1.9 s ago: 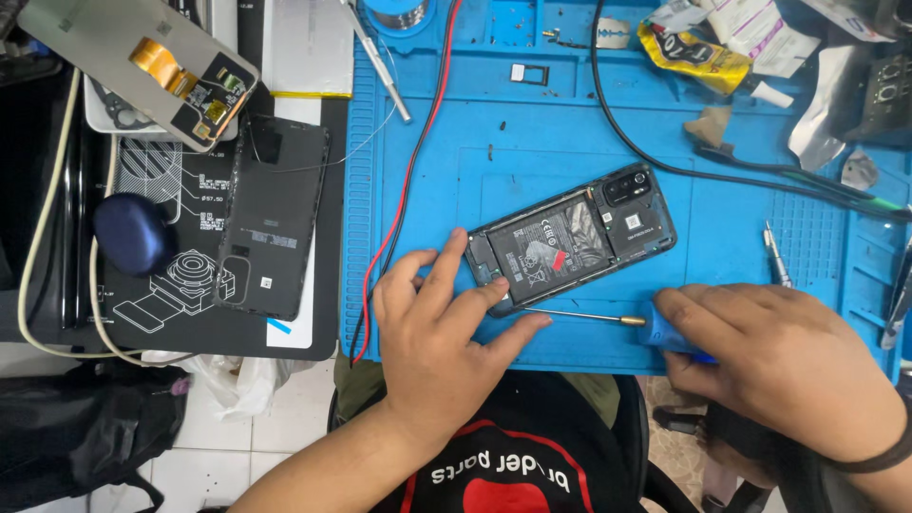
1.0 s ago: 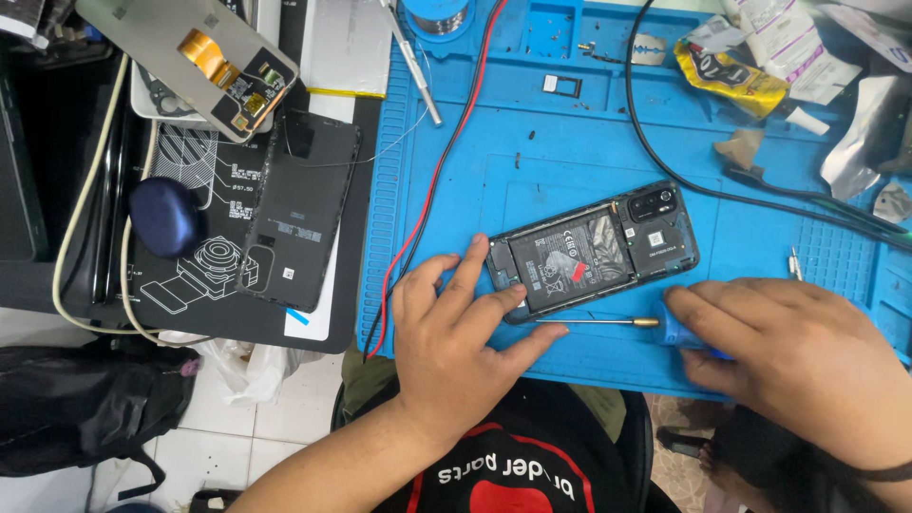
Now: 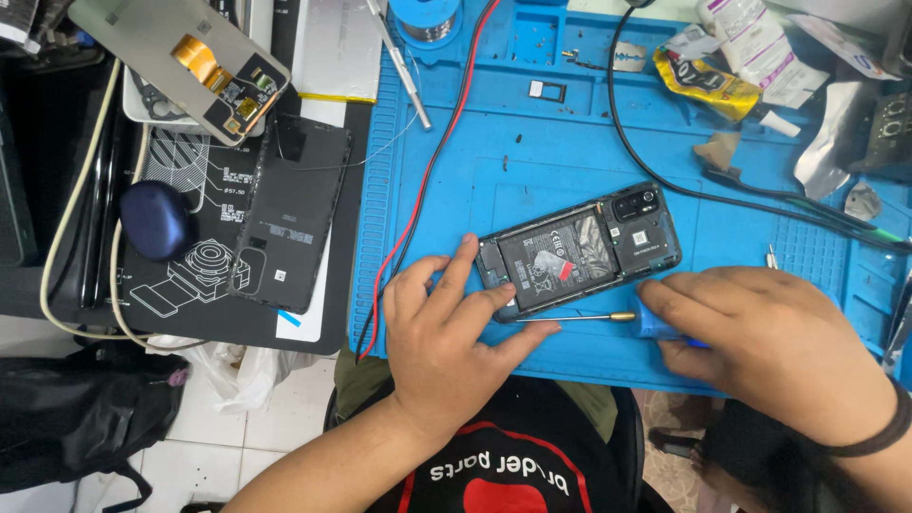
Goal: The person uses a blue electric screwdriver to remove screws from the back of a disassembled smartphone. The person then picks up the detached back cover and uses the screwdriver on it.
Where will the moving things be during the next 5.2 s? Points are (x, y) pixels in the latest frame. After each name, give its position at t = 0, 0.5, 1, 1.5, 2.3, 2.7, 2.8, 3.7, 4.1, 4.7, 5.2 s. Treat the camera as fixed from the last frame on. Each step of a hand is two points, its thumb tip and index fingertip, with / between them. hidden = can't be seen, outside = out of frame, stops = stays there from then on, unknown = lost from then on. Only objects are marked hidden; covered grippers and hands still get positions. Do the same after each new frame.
smartphone with exposed battery: (577, 251) (578, 252) (581, 252) (579, 250) (583, 277) (580, 258) (579, 258) (541, 274) (520, 273) (509, 276) (512, 279)
blue electric screwdriver: (654, 321) (680, 311) (683, 311) (683, 309) (744, 334) (733, 340) (728, 343) (644, 356) (624, 358) (619, 357) (692, 435)
left hand: (546, 328)/(503, 291) (550, 328)/(505, 291) (546, 325)/(509, 294) (546, 321)/(507, 289) (500, 320)/(509, 241) (542, 331)/(523, 223) (549, 326)/(522, 231) (521, 339)/(490, 249) (504, 337)/(472, 247) (495, 325)/(460, 251) (482, 338)/(489, 245)
right hand: (672, 350)/(652, 292) (700, 343)/(680, 281) (698, 344)/(681, 283) (698, 344)/(681, 281) (752, 367)/(741, 307) (745, 376)/(731, 313) (737, 381)/(726, 310) (667, 403)/(664, 331) (642, 406)/(642, 327) (622, 387)/(622, 322) (677, 468)/(678, 409)

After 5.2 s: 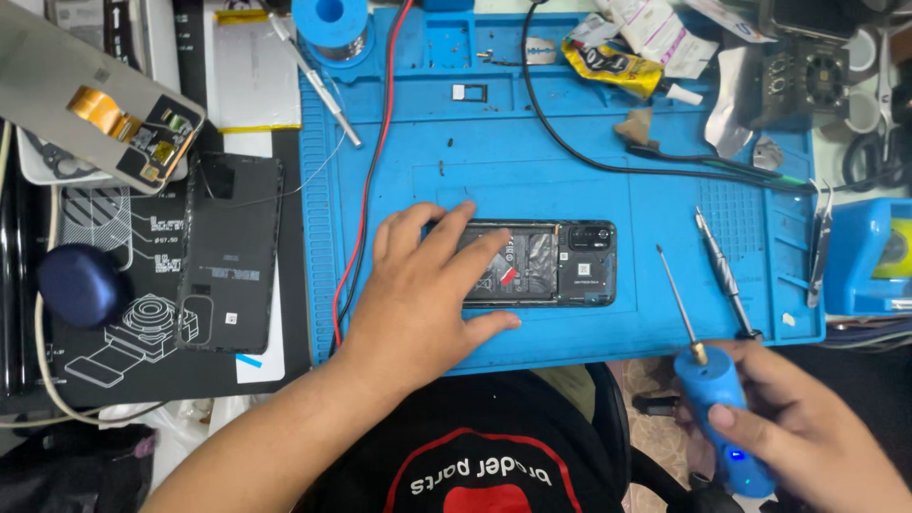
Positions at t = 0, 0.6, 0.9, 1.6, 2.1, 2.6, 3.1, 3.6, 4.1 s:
smartphone with exposed battery: (526, 262) (544, 248) (550, 247) (539, 244) (531, 240) stops
blue electric screwdriver: (710, 382) (608, 413) (611, 408) (598, 408) (586, 401) (589, 402) (580, 398) (583, 394) (597, 391)
left hand: (506, 326)/(498, 234) (610, 329)/(609, 265) (630, 329)/(616, 270) (604, 370)/(629, 311) (584, 374)/(609, 312) (578, 376)/(612, 312) (579, 383)/(614, 314) (558, 372)/(619, 314) (566, 372)/(623, 299)
right hand: (704, 415)/(689, 361) (607, 429)/(595, 407) (608, 423)/(596, 399) (591, 418)/(585, 396) (579, 412)/(575, 389) (584, 431)/(580, 384) (573, 422)/(566, 387) (579, 418)/(569, 387) (595, 418)/(582, 375)

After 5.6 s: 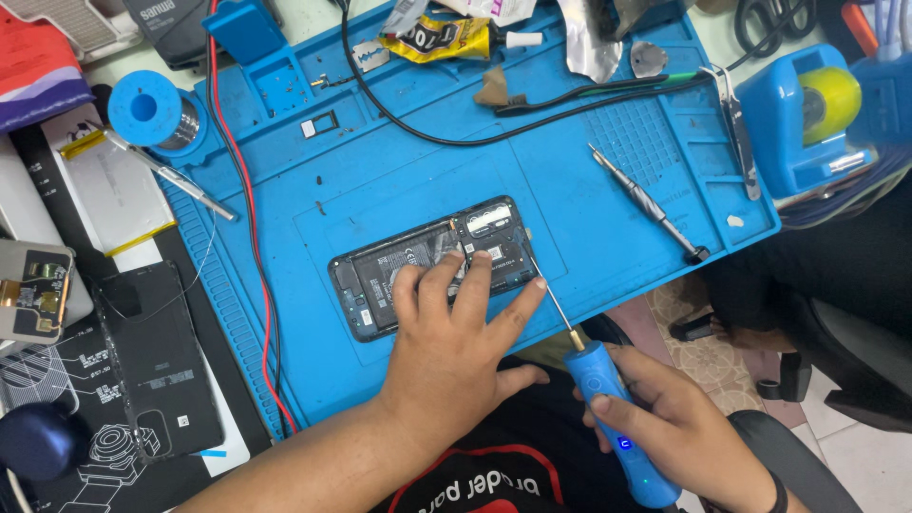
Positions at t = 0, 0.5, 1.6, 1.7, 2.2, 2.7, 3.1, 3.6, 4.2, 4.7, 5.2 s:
blue electric screwdriver: (593, 373) (598, 370) (595, 363) (596, 366) (591, 383) (589, 378) (587, 374) (578, 344) (577, 342) (580, 341) (582, 336)
left hand: (539, 385)/(544, 283) (546, 384)/(550, 282) (549, 380)/(555, 280) (550, 380)/(553, 279) (543, 380)/(546, 284) (549, 381)/(553, 283) (550, 377)/(548, 277) (540, 363)/(544, 261) (531, 358)/(543, 257) (536, 363)/(543, 255) (541, 366)/(546, 256)
right hand: (598, 404)/(579, 360) (601, 401)/(584, 366) (598, 392)/(576, 354) (598, 396)/(581, 364) (590, 413)/(578, 383) (589, 410)/(576, 378) (586, 402)/(574, 375) (580, 370)/(564, 334) (582, 369)/(562, 329) (582, 367)/(564, 336) (586, 360)/(563, 327)

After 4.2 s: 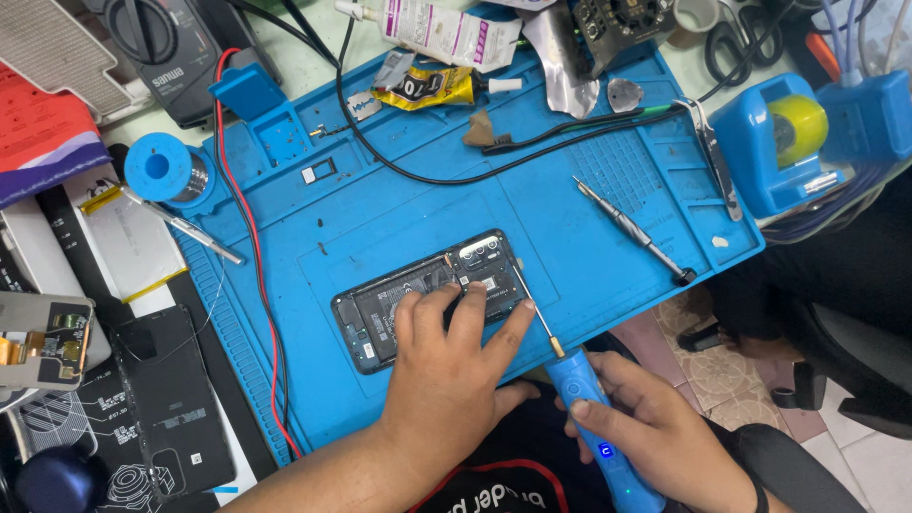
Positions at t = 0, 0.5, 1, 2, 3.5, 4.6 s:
smartphone with exposed battery: (429, 296) (428, 300) (429, 299) (433, 320) (443, 335) (419, 318)
blue electric screwdriver: (573, 379) (575, 379) (577, 374) hidden (603, 360) (453, 388)
left hand: (528, 398)/(532, 306) (533, 403)/(532, 305) (537, 407)/(535, 306) outside (389, 430)/(335, 358) (357, 419)/(282, 338)
right hand: (578, 407)/(559, 365) (578, 404)/(561, 372) (580, 399)/(559, 365) outside (615, 403)/(570, 334) (416, 420)/(436, 312)

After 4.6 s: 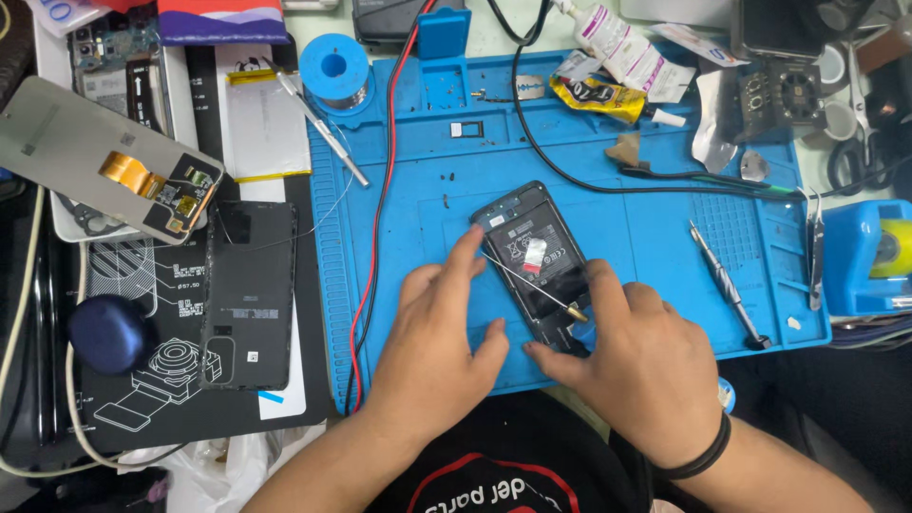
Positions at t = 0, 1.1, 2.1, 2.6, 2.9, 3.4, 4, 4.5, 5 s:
smartphone with exposed battery: (536, 271) (523, 252) (519, 268) (550, 274) (522, 310) (528, 310) (578, 289) (560, 227) (563, 246)
blue electric screwdriver: (587, 332) (623, 330) (612, 383) (671, 327) (713, 336) (743, 315) (797, 324) (708, 417) (697, 420)
left hand: (500, 328)/(475, 226) (508, 374)/(478, 315) (487, 373)/(487, 342) (559, 354)/(522, 277) (485, 378)/(524, 304) (552, 350)/(575, 263) (546, 299)/(630, 251) (581, 240)/(641, 205) (634, 356)/(632, 276)
right hand: (535, 353)/(594, 259) (620, 361)/(605, 301) (604, 418)/(606, 357) (659, 357)/(649, 288) (710, 368)/(684, 303) (724, 356)/(708, 289) (749, 358)/(767, 286) (725, 450)/(683, 392) (706, 445)/(679, 389)

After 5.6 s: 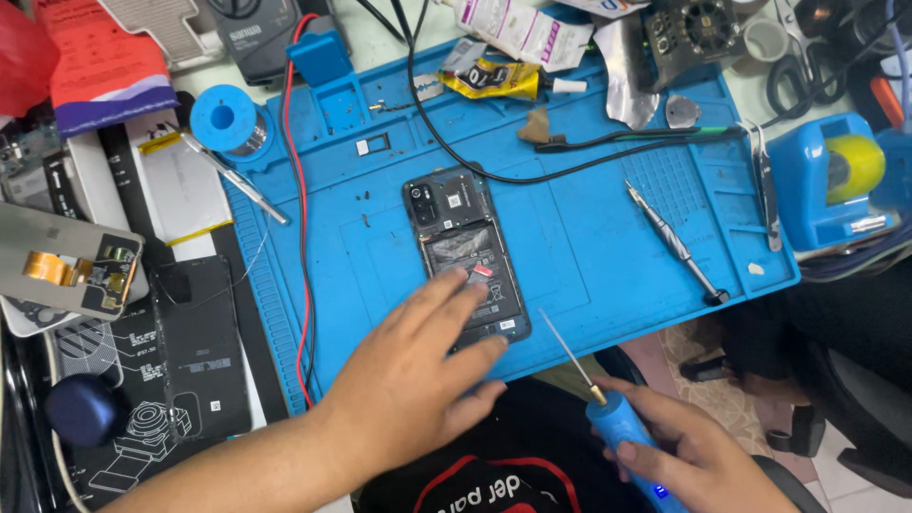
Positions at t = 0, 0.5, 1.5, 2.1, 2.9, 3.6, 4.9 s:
blue electric screwdriver: (617, 423) (604, 433) (587, 446) (574, 430) (569, 418) (560, 402) (541, 397)
left hand: (492, 393)/(497, 341) (527, 441)/(552, 357) (516, 440)/(536, 361) (513, 440)/(528, 357) (525, 429)/(531, 340) (523, 437)/(530, 338) (507, 434)/(512, 330)
right hand: (619, 455)/(597, 385) (603, 451)/(584, 404) (595, 484)/(572, 403) (576, 466)/(565, 389) (569, 452)/(559, 380) (556, 433)/(552, 375) (540, 420)/(531, 372)

